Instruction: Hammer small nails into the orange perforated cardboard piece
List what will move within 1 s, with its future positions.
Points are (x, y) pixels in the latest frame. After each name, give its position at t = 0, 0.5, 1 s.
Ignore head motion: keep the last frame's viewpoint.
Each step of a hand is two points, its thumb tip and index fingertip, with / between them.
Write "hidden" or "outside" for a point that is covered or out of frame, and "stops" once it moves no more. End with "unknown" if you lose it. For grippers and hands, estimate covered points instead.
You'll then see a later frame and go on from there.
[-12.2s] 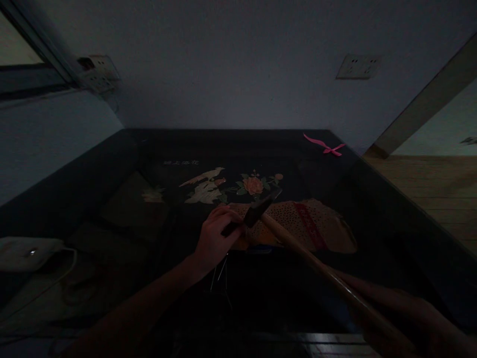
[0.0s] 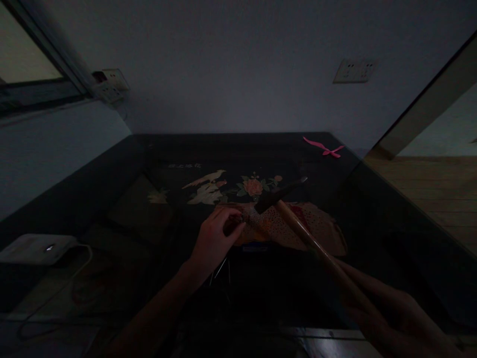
right hand: (344, 305)/(331, 261) (334, 300)/(321, 261) (331, 300)/(317, 264)

